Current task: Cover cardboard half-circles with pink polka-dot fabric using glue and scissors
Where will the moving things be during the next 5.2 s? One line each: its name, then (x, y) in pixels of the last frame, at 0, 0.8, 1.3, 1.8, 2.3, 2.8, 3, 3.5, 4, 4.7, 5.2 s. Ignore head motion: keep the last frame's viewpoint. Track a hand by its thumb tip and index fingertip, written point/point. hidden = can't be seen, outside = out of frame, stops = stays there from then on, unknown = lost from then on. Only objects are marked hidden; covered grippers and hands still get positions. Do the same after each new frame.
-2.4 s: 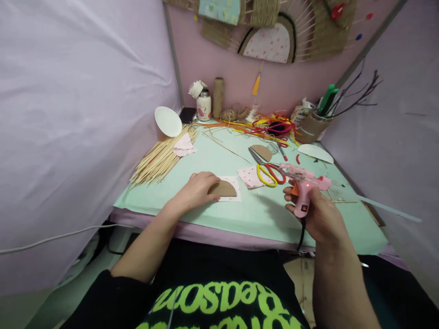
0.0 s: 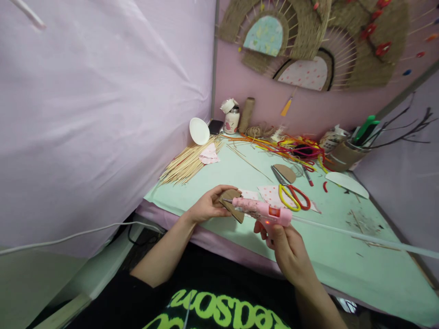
pink hot glue gun: (268, 213) (272, 209) (276, 207) (274, 208) (278, 208) (279, 209) (278, 210) (279, 211) (280, 213) (278, 217) (268, 214)
brown cardboard half-circle: (233, 204) (233, 204) (233, 203) (234, 206) (233, 203) (232, 201) (232, 201) (231, 196) (228, 192) (227, 189) (229, 192)
left hand: (232, 216)/(236, 190) (232, 216)/(236, 189) (231, 215)/(235, 188) (231, 217)/(237, 191) (231, 214)/(235, 188) (230, 212)/(234, 186) (230, 212)/(233, 186) (230, 209)/(231, 182) (229, 205)/(227, 179) (228, 200)/(224, 177) (233, 208)/(230, 181)
right hand: (271, 221)/(259, 234) (274, 216)/(264, 229) (278, 215)/(268, 228) (277, 215)/(267, 229) (279, 215)/(264, 220) (280, 216)/(266, 223) (279, 217)/(268, 226) (280, 218)/(271, 230) (283, 221)/(274, 234) (283, 225)/(277, 239) (270, 224)/(254, 222)

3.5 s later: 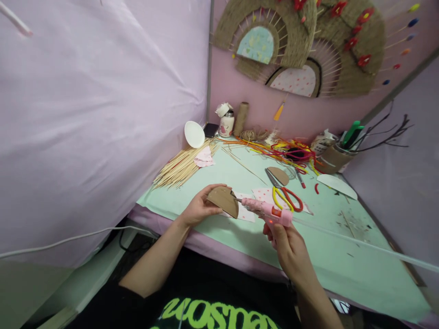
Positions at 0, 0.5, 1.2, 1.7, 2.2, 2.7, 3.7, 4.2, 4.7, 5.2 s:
pink hot glue gun: (272, 214) (273, 216) (272, 220) (261, 217) (257, 218) (262, 218) (268, 219) (273, 216) (263, 214) (265, 214)
brown cardboard half-circle: (224, 200) (222, 196) (220, 192) (222, 195) (223, 197) stops
left hand: (224, 213)/(225, 186) (223, 208)/(221, 183) (222, 204)/(218, 180) (227, 211)/(224, 185) (227, 213)/(226, 187) (228, 213)/(225, 186) (227, 211)/(223, 185) (226, 212)/(224, 185) (227, 215)/(227, 188) (227, 215)/(227, 188)
right hand: (273, 221)/(265, 233) (275, 223)/(268, 237) (276, 228)/(270, 242) (263, 227)/(248, 225) (259, 228)/(249, 233) (265, 227)/(255, 235) (272, 227)/(264, 236) (276, 225)/(261, 225) (266, 222)/(253, 225) (267, 221)/(257, 227)

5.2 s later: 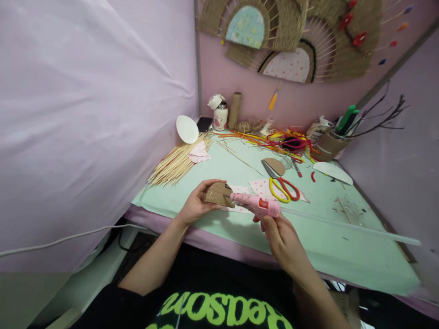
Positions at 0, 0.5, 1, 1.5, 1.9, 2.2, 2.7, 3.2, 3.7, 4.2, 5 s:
pink hot glue gun: (260, 206) (276, 206) (356, 223) (349, 224) (359, 232) stops
brown cardboard half-circle: (219, 195) (219, 192) (226, 179) (237, 196) (236, 197) (236, 198) (236, 198) (235, 198) stops
left hand: (223, 210)/(221, 182) (221, 204)/(218, 179) (227, 190)/(229, 169) (234, 202)/(238, 183) (232, 203)/(236, 185) (233, 203)/(237, 186) (232, 203)/(236, 185) (231, 203)/(235, 187) (226, 191)/(230, 186) (240, 224)/(236, 196) (239, 213)/(239, 195)
right hand: (262, 213)/(253, 219) (281, 214)/(270, 218) (358, 228)/(367, 224) (335, 223)/(346, 209) (249, 224)/(244, 214) (246, 225)/(243, 215) (244, 226)/(243, 214) (244, 226)/(242, 214) (248, 215)/(242, 202) (238, 211)/(233, 198) (241, 201)/(234, 194)

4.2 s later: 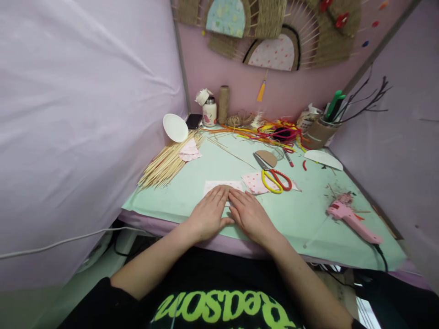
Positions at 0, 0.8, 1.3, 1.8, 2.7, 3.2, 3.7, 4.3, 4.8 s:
brown cardboard half-circle: (224, 191) (224, 191) (223, 194) (223, 194) (218, 172) (219, 178) (218, 172) stops
rectangular pink polka-dot fabric piece: (222, 186) (222, 186) (223, 196) (223, 197) (219, 169) (219, 174) (218, 170) stops
left hand: (234, 219)/(228, 192) (232, 209)/(231, 191) (217, 190)/(215, 182) (216, 186)/(218, 187) (215, 176)/(216, 169) (217, 175)/(217, 175) (217, 176)/(216, 167) (217, 177)/(215, 165) (216, 176)/(213, 164)
right hand: (231, 206)/(226, 194) (233, 197)/(226, 190) (226, 194)/(229, 181) (228, 194)/(228, 185) (225, 181)/(222, 170) (223, 174)/(222, 176) (226, 172)/(228, 176) (223, 176)/(224, 172) (226, 174)/(228, 175)

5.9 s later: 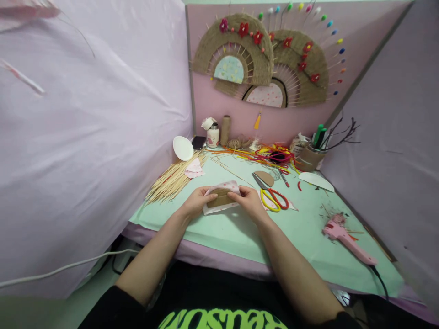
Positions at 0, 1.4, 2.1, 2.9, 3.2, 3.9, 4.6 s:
brown cardboard half-circle: (220, 197) (222, 189) (223, 188) (222, 186) (228, 179) (228, 184) (219, 181)
rectangular pink polka-dot fabric piece: (221, 197) (222, 189) (223, 188) (222, 187) (228, 179) (227, 183) (220, 181)
left hand: (221, 197)/(223, 192) (219, 193)/(216, 188) (220, 193)/(218, 186) (216, 189)/(215, 187) (211, 185)/(217, 180) (226, 179)/(229, 175) (221, 177)/(222, 174)
right hand: (228, 193)/(232, 198) (231, 191)/(237, 197) (226, 194)/(227, 189) (231, 190)/(237, 198) (236, 184)/(237, 184) (237, 182)/(235, 182) (265, 174)/(267, 176)

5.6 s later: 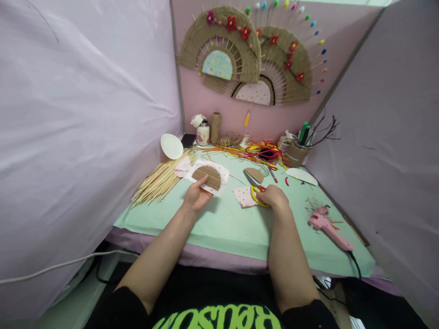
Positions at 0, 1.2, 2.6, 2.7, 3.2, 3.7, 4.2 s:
brown cardboard half-circle: (207, 177) (196, 161) (201, 161) stops
rectangular pink polka-dot fabric piece: (208, 177) (195, 161) (199, 161) stops
red and yellow scissors: (258, 189) (226, 187) stops
left hand: (208, 176)/(209, 168) (195, 160)/(193, 152) (199, 160)/(197, 151) (200, 160)/(197, 151) (201, 161)/(198, 152) stops
right hand: (260, 197)/(262, 197) (220, 191)/(221, 192) (220, 191)/(221, 196) (220, 191)/(221, 196) (221, 191)/(221, 194) (221, 192)/(223, 196) (220, 192)/(225, 198)

